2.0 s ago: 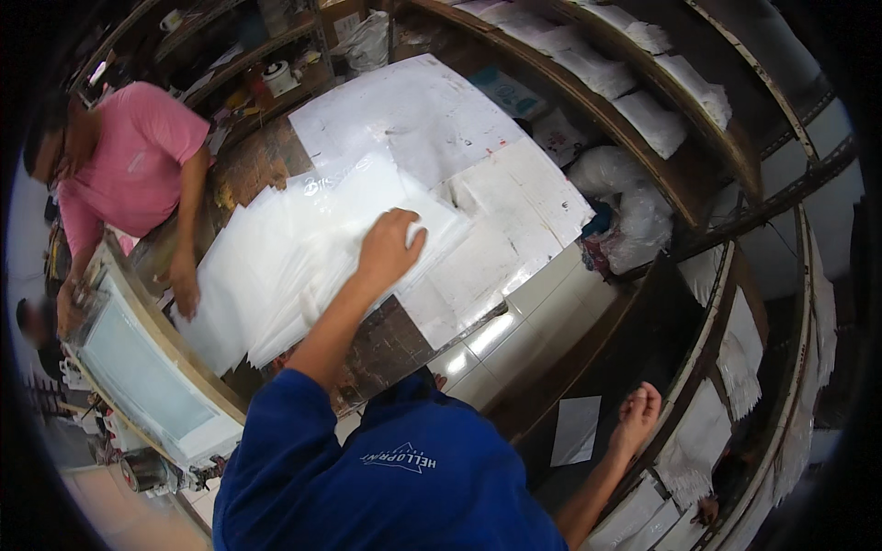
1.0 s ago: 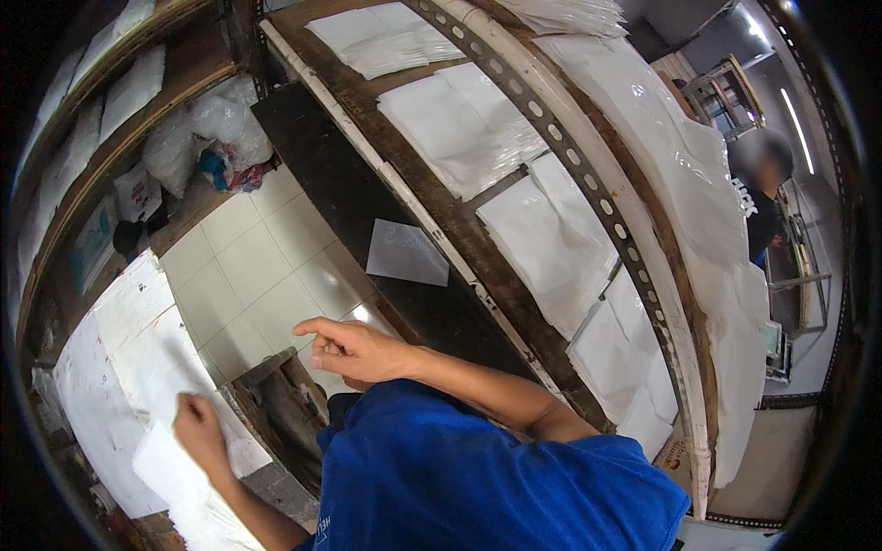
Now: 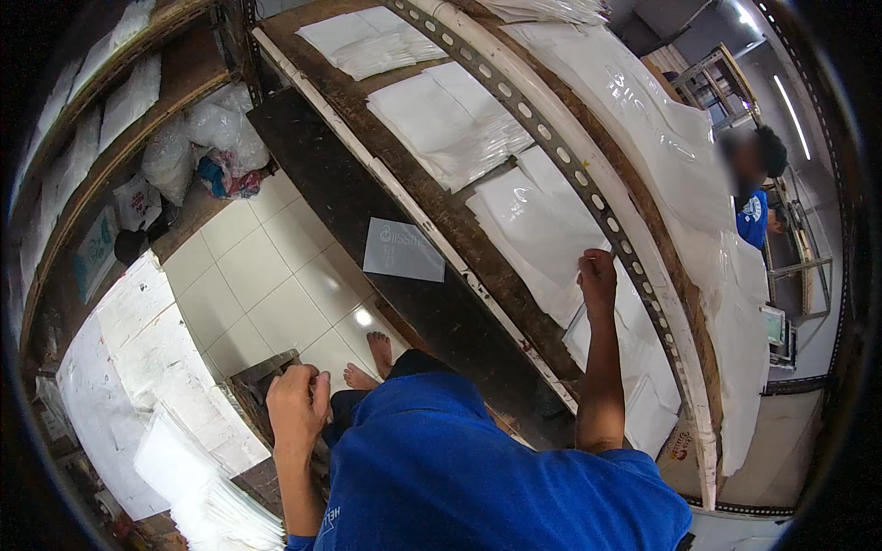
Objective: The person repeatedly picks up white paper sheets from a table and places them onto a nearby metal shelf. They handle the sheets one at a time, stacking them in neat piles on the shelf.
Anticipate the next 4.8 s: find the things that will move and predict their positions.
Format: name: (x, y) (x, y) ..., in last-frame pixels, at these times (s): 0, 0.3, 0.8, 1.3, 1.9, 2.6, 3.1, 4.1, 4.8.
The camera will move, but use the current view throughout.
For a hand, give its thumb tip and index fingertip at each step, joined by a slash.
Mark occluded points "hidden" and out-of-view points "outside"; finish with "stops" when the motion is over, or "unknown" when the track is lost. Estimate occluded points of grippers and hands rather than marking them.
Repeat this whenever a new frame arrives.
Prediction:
translucent white printed sheet: hidden hidden hidden hidden (182, 547) (178, 528) (182, 526) (153, 401) (186, 351)
left hand: (325, 377)/(315, 379) (288, 390)/(280, 392) (244, 420)/(240, 424) (189, 458)/(184, 462) (162, 456)/(160, 466) (171, 485)/(173, 489) (163, 481)/(167, 484) (202, 376)/(196, 376) (155, 382)/(162, 356)
right hand: (580, 260)/(583, 257) (579, 271)/(583, 267) (483, 228)/(481, 225) (285, 284)/(285, 279) (258, 267)/(256, 261) (260, 296)/(258, 292) (233, 330)/(229, 326) (199, 361)/(199, 362) (217, 326)/(209, 327)

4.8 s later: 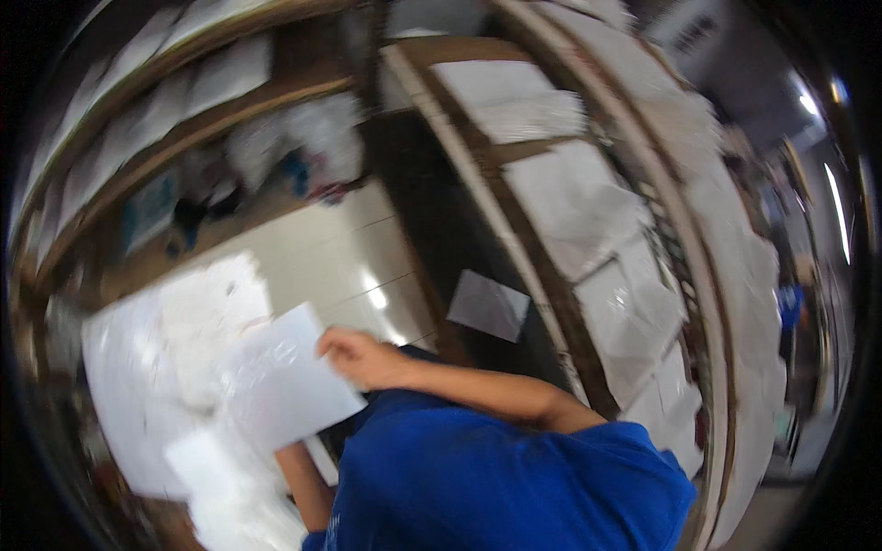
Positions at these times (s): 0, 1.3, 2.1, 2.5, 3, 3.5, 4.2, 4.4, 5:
translucent white printed sheet: (291, 379) (295, 370) (380, 292) (432, 282) (566, 148) (589, 182) hidden hidden hidden
translucent white printed sheet: hidden hidden hidden hidden (192, 461) (201, 381) (431, 240) (456, 245) (562, 212)
left hand: (231, 392)/(243, 367) (230, 411)/(237, 370) (208, 489)/(207, 496) (190, 488)/(189, 498) (158, 467)/(150, 467) (184, 389)/(178, 384) (415, 286)/(411, 277) (439, 300)/(432, 285) (366, 322)/(359, 318)
right hand: (331, 360)/(320, 359) (349, 318)/(344, 316) (389, 286)/(383, 271) (462, 259)/(459, 252) (623, 192)/(625, 189) (632, 214)/(636, 210) (424, 267)/(413, 256) (462, 230)/(454, 222) (602, 226)/(606, 230)

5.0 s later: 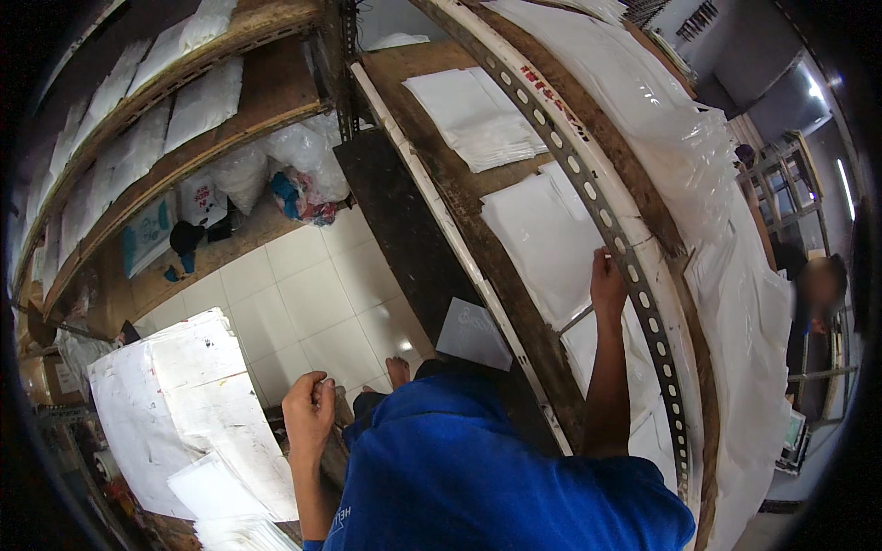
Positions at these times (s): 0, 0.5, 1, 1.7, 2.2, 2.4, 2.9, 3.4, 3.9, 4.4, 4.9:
translucent white printed sheet: hidden hidden (180, 513) (163, 461) (147, 422) (142, 406) (173, 360) (172, 342) (201, 226) (471, 91) (497, 109)
left hand: (328, 384)/(323, 378) (314, 397)/(309, 392) (211, 445)/(203, 450) (197, 435)/(194, 437) (219, 393)/(217, 393) (222, 364)/(226, 354) (191, 354)/(185, 335) (181, 363)/(178, 339) (169, 380)/(170, 355) (176, 379)/(177, 362) (183, 388)/(186, 376)
right hand: (599, 258)/(605, 260) (606, 264)/(608, 258) (437, 204)/(437, 199) (225, 383)/(211, 370) (184, 379)/(186, 381) (184, 356)/(180, 355) (241, 306)/(237, 302) (240, 287)/(238, 285) (271, 200)/(270, 188) (535, 91)/(538, 92) (533, 97)/(537, 98)

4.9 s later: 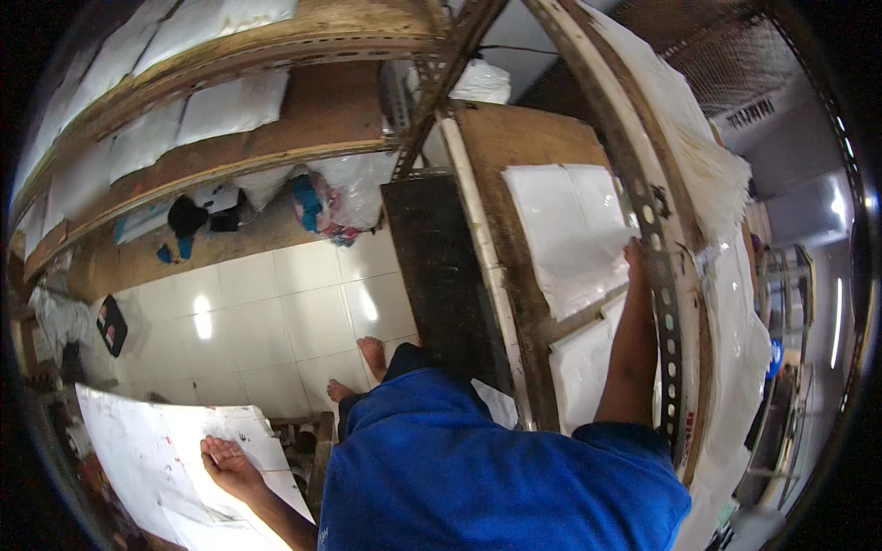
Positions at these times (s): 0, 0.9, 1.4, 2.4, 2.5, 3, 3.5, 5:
translucent white printed sheet: hidden (188, 529) (196, 500) (219, 399) (221, 396) (263, 321) (546, 194) hidden
left hand: (203, 453)/(204, 439) (197, 515)/(196, 519) (225, 483)/(228, 489) (186, 415)/(186, 392) (183, 412)/(183, 389) (178, 428)/(177, 402) (176, 449)/(177, 424) (206, 523)/(205, 527)
right hand: (618, 214)/(619, 214) (487, 119)/(485, 111) (234, 455)/(219, 444) (268, 357)/(264, 352) (273, 353)/(269, 349) (325, 285)/(317, 270) (592, 225)/(597, 219) (241, 315)/(236, 309)

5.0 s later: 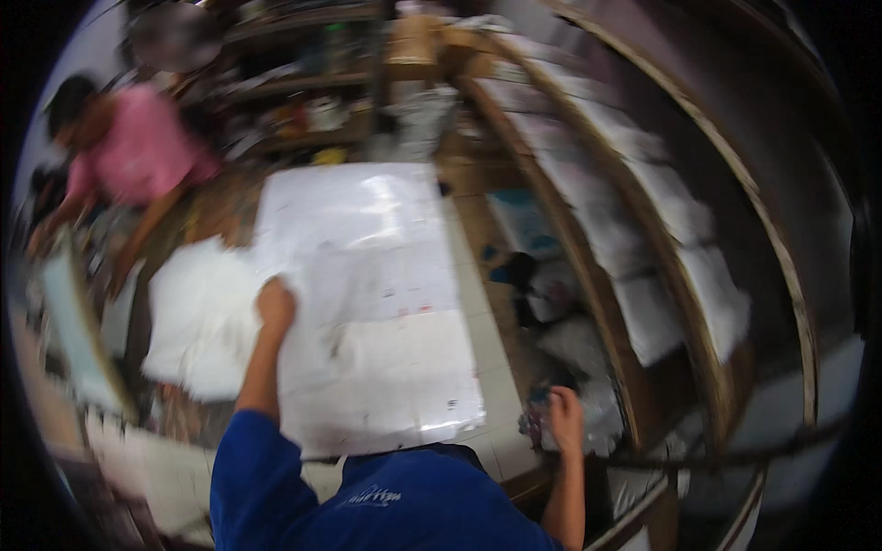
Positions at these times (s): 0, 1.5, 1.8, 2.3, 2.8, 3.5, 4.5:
translucent white printed sheet: (273, 262) (480, 362) (506, 352) (531, 342) (580, 289) (722, 292) hidden
left hand: (290, 290)/(284, 286) (448, 356)/(452, 337) (439, 353)/(459, 329) (459, 337)/(489, 316) (413, 318)/(424, 308) (408, 322)/(405, 325) (383, 305)/(373, 301)
right hand: (557, 398)/(556, 391) (537, 359)/(534, 357) (560, 357)/(558, 353) (583, 355)/(582, 345) (612, 287)/(610, 273) (754, 311)/(753, 313) (716, 218)/(714, 217)

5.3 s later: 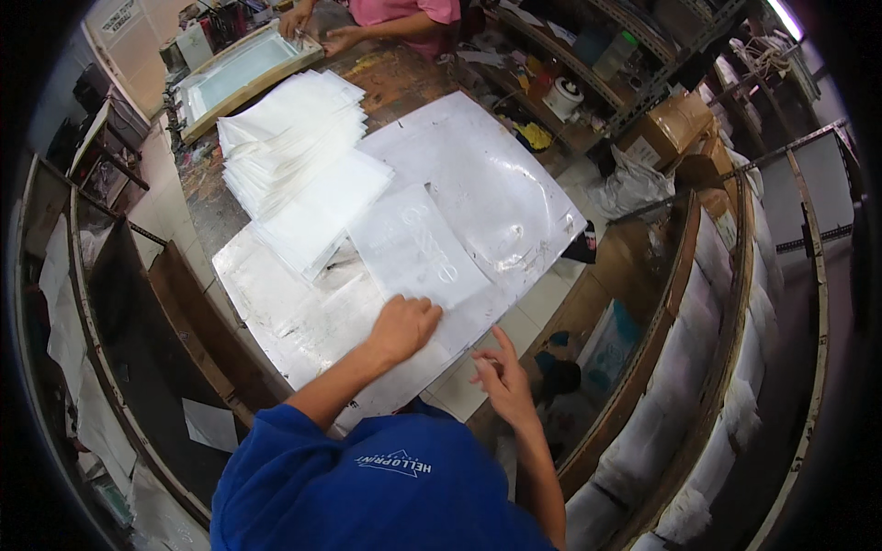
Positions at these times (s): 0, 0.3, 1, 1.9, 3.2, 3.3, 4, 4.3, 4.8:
translucent white printed sheet: (418, 251) (448, 299) (528, 356) outside hidden hidden hidden hidden hidden
translucent white printed sheet: hidden hidden hidden hidden (407, 157) (407, 157) (437, 279) (466, 310) (482, 340)
left hand: (430, 322)/(427, 320) (468, 383)/(464, 378) (442, 379)/(445, 373) (425, 339)/(419, 333) (411, 207)/(406, 197) (413, 206)/(409, 198) (454, 350)/(456, 344) (492, 397)/(494, 399) (455, 300)/(481, 304)
right hand: (484, 365)/(494, 334) (479, 363)/(476, 354) (548, 388)/(557, 372) outside (607, 416)/(608, 407) (594, 412)/(595, 403) (477, 326)/(473, 318) (519, 345)/(516, 337) (530, 401)/(529, 395)

